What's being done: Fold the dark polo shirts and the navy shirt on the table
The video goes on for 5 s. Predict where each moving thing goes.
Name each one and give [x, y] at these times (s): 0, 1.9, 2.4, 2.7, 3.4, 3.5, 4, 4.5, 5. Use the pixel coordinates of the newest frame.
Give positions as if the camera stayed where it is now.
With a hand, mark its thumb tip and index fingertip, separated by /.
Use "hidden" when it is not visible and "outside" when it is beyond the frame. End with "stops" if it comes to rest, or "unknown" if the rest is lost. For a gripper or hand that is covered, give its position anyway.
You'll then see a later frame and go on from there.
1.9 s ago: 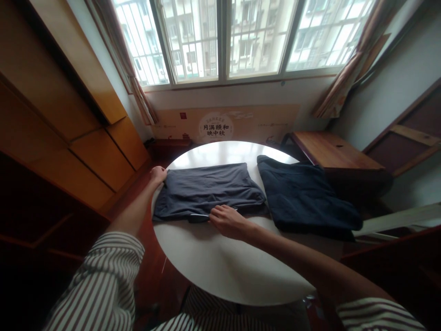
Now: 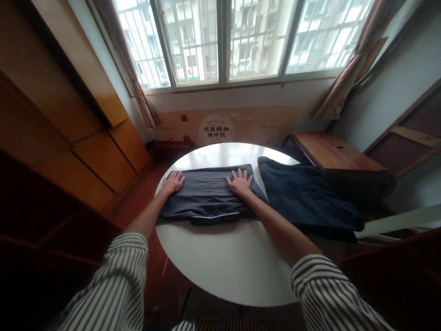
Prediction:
dark grey polo shirt: [209, 195] [231, 191] [235, 189] [233, 187] [228, 218] stops
left hand: [184, 178]/[180, 173] [252, 180]/[250, 172] [241, 226]/[246, 212] [222, 220]/[233, 209] [213, 193]/[214, 194] [218, 178]/[218, 179] [216, 176]/[214, 178] stops
right hand: [226, 177]/[232, 171] [234, 161]/[235, 166] [247, 171]/[250, 160] [242, 207]/[237, 191] [250, 202]/[251, 209] [251, 185]/[250, 190] [248, 177]/[248, 181] [242, 183]/[246, 179] [247, 179]/[251, 174]

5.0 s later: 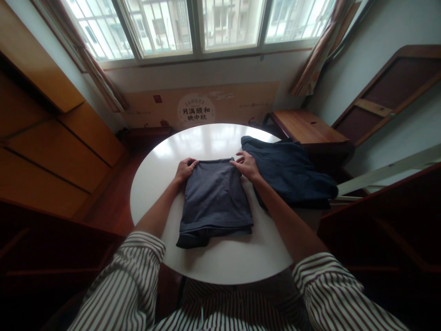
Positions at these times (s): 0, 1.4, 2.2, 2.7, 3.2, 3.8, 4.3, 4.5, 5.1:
left hand: [199, 161]/[198, 163] [198, 162]/[199, 163] [232, 186]/[225, 188] [254, 227]/[245, 225] [252, 228]/[248, 227] [252, 230]/[248, 229] [264, 238]/[258, 230] [236, 214]/[231, 214] [194, 220]/[187, 217]
right hand: [231, 162]/[235, 156] [181, 233]/[184, 235] [233, 167]/[233, 175] [231, 166]/[234, 166] [231, 168]/[231, 168] [229, 157]/[232, 157] [204, 175]/[205, 167] [206, 176]/[208, 167] [195, 162]/[197, 161]

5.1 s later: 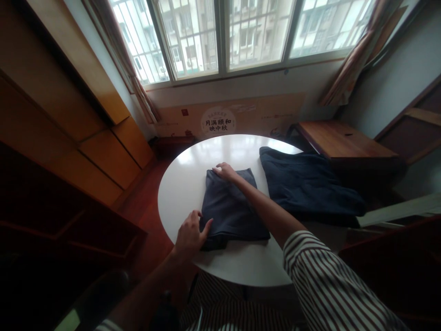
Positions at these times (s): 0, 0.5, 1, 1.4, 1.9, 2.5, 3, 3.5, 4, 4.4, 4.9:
left hand: [210, 219]/[204, 217] [206, 228]/[203, 238] [251, 217]/[250, 209] [271, 254]/[276, 222] [206, 196]/[210, 192] [218, 173]/[216, 172] [212, 172]/[212, 171] [202, 223]/[216, 231] [208, 227]/[220, 229] [205, 222]/[216, 218] [205, 208]/[200, 215]
right hand: [214, 169]/[216, 168] [206, 170]/[208, 172] [232, 173]/[235, 169] [242, 172]/[249, 168] [244, 191]/[252, 181] [235, 192]/[234, 184] [229, 207]/[228, 195] [272, 244]/[247, 227] [263, 245]/[248, 227] [264, 240]/[245, 221] [263, 229]/[241, 214]

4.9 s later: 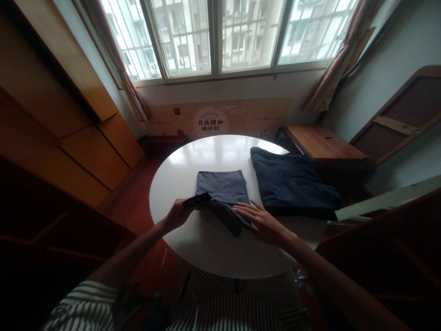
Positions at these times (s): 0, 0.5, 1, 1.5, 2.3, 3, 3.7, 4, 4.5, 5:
dark grey polo shirt: [222, 197] [216, 194] [214, 207] [213, 207] [214, 196] [211, 203] stops
left hand: [198, 206]/[193, 213] [195, 127]/[192, 135] [197, 175]/[194, 178] [194, 175]/[194, 169] [203, 229]/[209, 221] [215, 177]/[208, 174] [215, 174]/[215, 171] [216, 169]/[217, 170] [201, 168]/[200, 169] [198, 169]/[196, 172]
right hand: [254, 225]/[233, 211] [249, 149]/[246, 142] [229, 184]/[228, 184] [220, 179]/[218, 171] [246, 223]/[242, 218] [218, 218]/[217, 202] [228, 204]/[230, 192] [232, 198]/[232, 191] [234, 186]/[234, 187] [224, 173]/[228, 173]

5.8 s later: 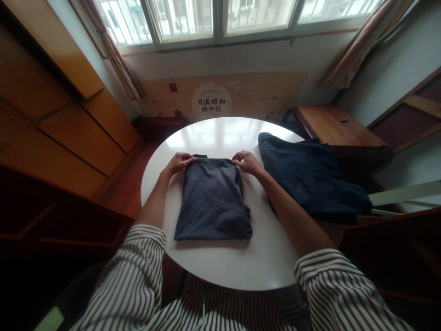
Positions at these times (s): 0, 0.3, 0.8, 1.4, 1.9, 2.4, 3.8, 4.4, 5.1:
left hand: [197, 160]/[195, 162] [196, 159]/[195, 162] [199, 161]/[198, 163] [220, 154]/[219, 154] [239, 161]/[231, 162] [235, 145]/[226, 153] [235, 156]/[235, 153] [234, 156]/[235, 155] [231, 157]/[230, 150]
right hand: [232, 162]/[232, 162] [234, 155]/[234, 156] [233, 158]/[234, 158] [244, 172]/[243, 176] [242, 180]/[240, 176] [236, 177]/[240, 187] [233, 184]/[235, 185] [236, 181]/[242, 192] [230, 202]/[248, 205]

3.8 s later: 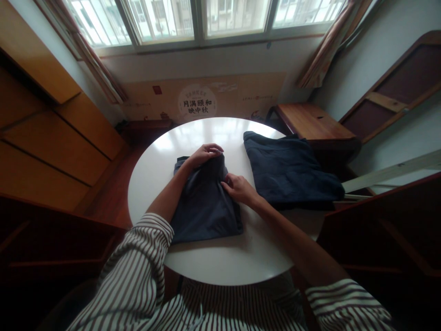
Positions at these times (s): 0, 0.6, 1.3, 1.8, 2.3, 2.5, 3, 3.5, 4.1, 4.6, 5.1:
left hand: [222, 155]/[222, 153] [221, 155]/[222, 154] [218, 157]/[217, 150] [209, 160]/[207, 160] [208, 159]/[206, 159] [208, 160]/[207, 161] [209, 160]/[207, 160] [178, 166]/[178, 163] [181, 166]/[179, 167] [184, 166]/[182, 165] [245, 241]/[234, 229]
right hand: [222, 183]/[224, 184] [225, 180]/[231, 190] [219, 201]/[237, 202] [231, 215]/[243, 217] [230, 210]/[244, 220] [229, 230]/[244, 233] [239, 230]/[251, 240] [180, 250]/[188, 238] [180, 245]/[179, 245] [177, 248]/[178, 246] [216, 159]/[218, 160]

